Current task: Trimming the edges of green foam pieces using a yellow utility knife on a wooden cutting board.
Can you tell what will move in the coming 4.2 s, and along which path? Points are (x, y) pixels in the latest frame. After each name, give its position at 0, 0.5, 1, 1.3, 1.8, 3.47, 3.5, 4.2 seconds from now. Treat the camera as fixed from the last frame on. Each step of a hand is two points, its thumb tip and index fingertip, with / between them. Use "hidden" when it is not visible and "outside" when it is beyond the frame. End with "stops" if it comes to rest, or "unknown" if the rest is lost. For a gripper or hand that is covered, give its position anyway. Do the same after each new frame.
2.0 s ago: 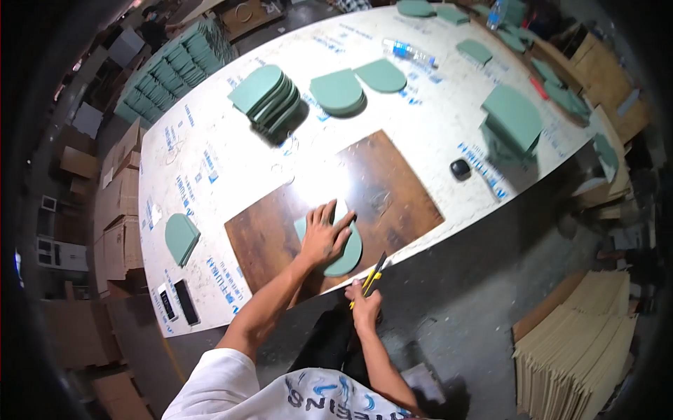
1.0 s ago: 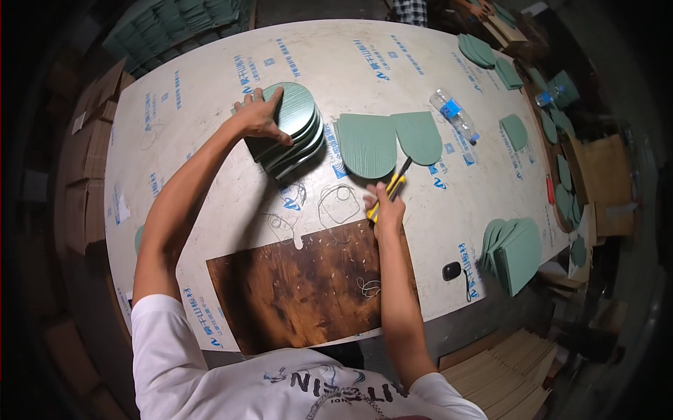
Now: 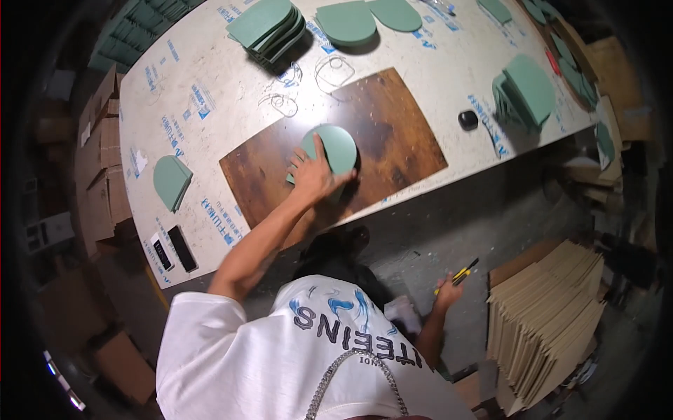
yellow and black utility knife: (459, 277) (381, 239) (367, 222) (373, 225) (371, 216) (369, 165) (369, 162) (366, 233)
green arch-shaped piece: (326, 153) (332, 173) (338, 182) (338, 183) (337, 183) (330, 176) (330, 175) (352, 206)
left hand: (353, 175)/(311, 136) (338, 147)/(330, 124) (348, 155)/(339, 134) (343, 153)/(336, 132) (342, 155)/(333, 132) (329, 155)/(324, 137) (329, 155)/(324, 137) (346, 235)/(339, 183)
right hand: (451, 271)/(453, 275) (380, 255)/(388, 239) (364, 237)/(372, 226) (371, 240)/(379, 229) (373, 232)/(378, 219) (372, 179)/(380, 166) (372, 177)/(380, 163) (365, 247)/(376, 234)

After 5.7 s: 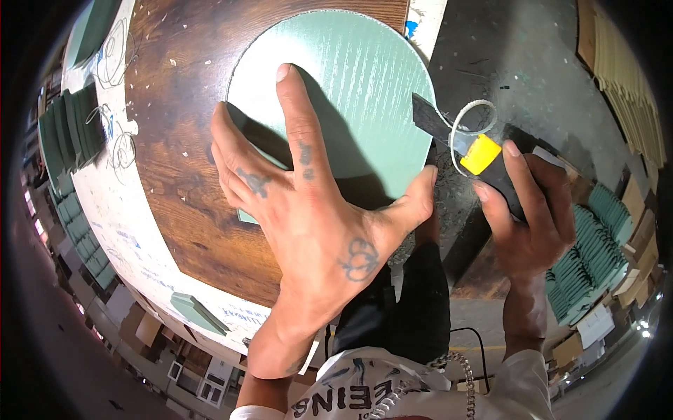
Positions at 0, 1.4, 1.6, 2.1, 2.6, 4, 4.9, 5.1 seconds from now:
yellow and black utility knife: (481, 155) (463, 199) (468, 187) (463, 192) (466, 196) (466, 127) (435, 156) (432, 179)
green arch-shaped piece: (328, 121) (328, 127) (330, 126) (329, 125) (330, 125) (323, 126) (290, 125) (296, 126)
left hand: (410, 182)/(288, 65) (394, 206)/(293, 89) (395, 204)/(295, 87) (397, 203)/(289, 86) (397, 201)/(295, 82) (408, 220)/(286, 86) (347, 214)/(249, 68) (300, 100)/(229, 58)
right hand: (475, 184)/(502, 147) (462, 227)/(483, 189) (466, 221)/(489, 177) (463, 224)/(484, 182) (462, 226)/(487, 183) (472, 166)/(487, 101) (441, 190)/(453, 144) (434, 214)/(451, 167)

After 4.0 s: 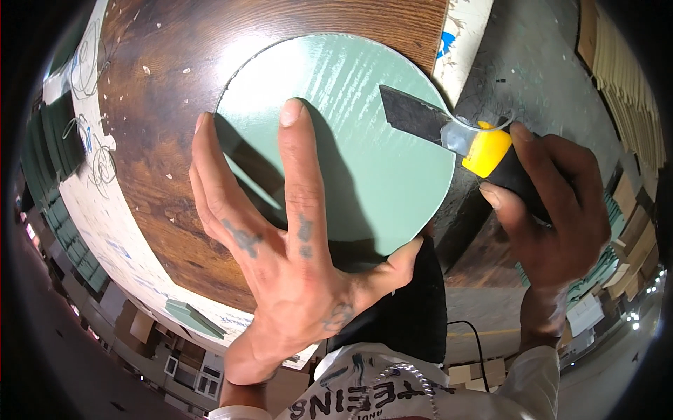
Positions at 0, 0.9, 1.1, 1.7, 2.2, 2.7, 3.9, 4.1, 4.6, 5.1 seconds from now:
yellow and black utility knife: (487, 152) (449, 179) (445, 204) (457, 203) (470, 232) (438, 242) (435, 237) (436, 234) (439, 229) (437, 223)
green arch-shaped piece: (332, 149) (297, 154) (299, 146) (299, 150) (291, 149) (295, 148) (305, 146) (306, 146) (305, 143) (305, 141)
left hand: (418, 245)/(290, 105) (358, 245)/(243, 82) (304, 115)/(216, 62) (326, 124)/(250, 43) (387, 225)/(404, 172) (352, 210)/(298, 51) (378, 237)/(335, 65) (387, 237)/(341, 59) unknown
right hand: (487, 192)/(514, 129) (452, 213)/(471, 170) (443, 236)/(468, 196) (454, 230)/(483, 188) (456, 262)/(480, 218) (430, 272)/(461, 238) (426, 266)/(460, 229) (426, 266)/(462, 229) (428, 258)/(464, 220) (428, 254)/(465, 216)

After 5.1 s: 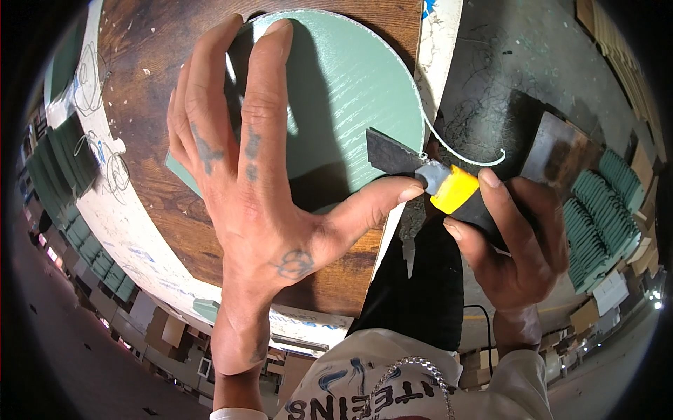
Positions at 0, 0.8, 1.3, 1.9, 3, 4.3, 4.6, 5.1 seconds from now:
yellow and black utility knife: (455, 190) (461, 170) (469, 148) (395, 173) (323, 68) (302, 75) (212, 86) (244, 62)
green arch-shaped piece: (307, 113) (301, 116) (294, 121) (251, 186) (258, 178) (225, 177) (233, 176) (230, 171)
left hand: (396, 195)/(318, 28) (393, 167)/(301, 19) (401, 150)/(281, 21) (242, 156)/(170, 148) (258, 152)/(196, 135) (206, 143)/(165, 156) (209, 145)/(173, 154) (189, 183)/(185, 193)
right hand: (449, 224)/(483, 179) (460, 207)/(488, 162) (473, 189)/(495, 133) (406, 213)/(412, 166) (367, 95)/(309, 42) (339, 97)/(286, 52) (243, 88)/(192, 68) (289, 61)/(215, 43)

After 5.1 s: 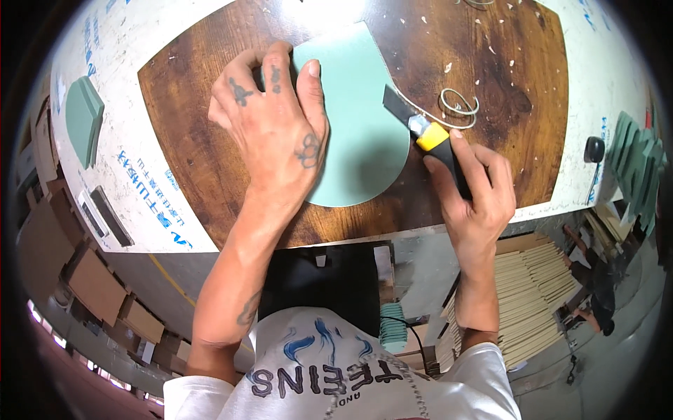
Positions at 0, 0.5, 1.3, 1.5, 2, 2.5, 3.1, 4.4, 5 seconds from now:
yellow and black utility knife: (433, 138) (433, 118) (392, 40) outside (464, 216) (400, 256) (432, 283) (402, 209) (409, 207)
green arch-shaped piece: (342, 119) (347, 115) (343, 115) (350, 124) (338, 129) (372, 190) (367, 223) (399, 87) (392, 98)
left hand: (315, 68)/(286, 48) (307, 75)/(288, 52) (301, 77)/(294, 46) (319, 79)/(312, 52) (347, 103)/(387, 58) (378, 163)/(398, 107) (371, 130)/(347, 135) (414, 35)/outside (406, 29)/outside
right hand: (430, 164)/(455, 133) (437, 144)/(450, 105) (406, 63)/(418, 30) (394, 22)/(416, 3) (436, 215)/(444, 215) (376, 241)/(377, 241) (401, 277)/(419, 246) (387, 232)/(415, 219) (399, 228)/(423, 212)

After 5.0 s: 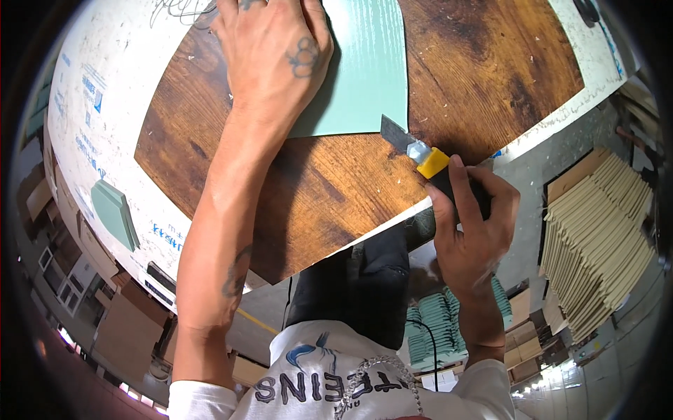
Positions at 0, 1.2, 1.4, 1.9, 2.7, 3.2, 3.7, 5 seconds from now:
yellow and black utility knife: (433, 164) (424, 16) (434, 98) (433, 92) (460, 122) (456, 86) (458, 54) (459, 65)
green arch-shaped piece: (345, 61) (345, 56) (316, 72) (321, 75) (332, 61) (334, 64) (324, 54) (341, 48)
left hand: outside (308, 3)/outside (358, 20)/outside (319, 29)/(282, 5) (345, 13)/outside (331, 22)/outside (358, 15)/outside (295, 3)/(263, 5)
right hand: (435, 192)/(449, 161) (446, 43)/(443, 11) (436, 132)/(448, 94) (437, 122)/(453, 89) (455, 150)/(472, 118) (462, 121)/(470, 76) (471, 83)/(469, 40) (474, 94)/(470, 49)

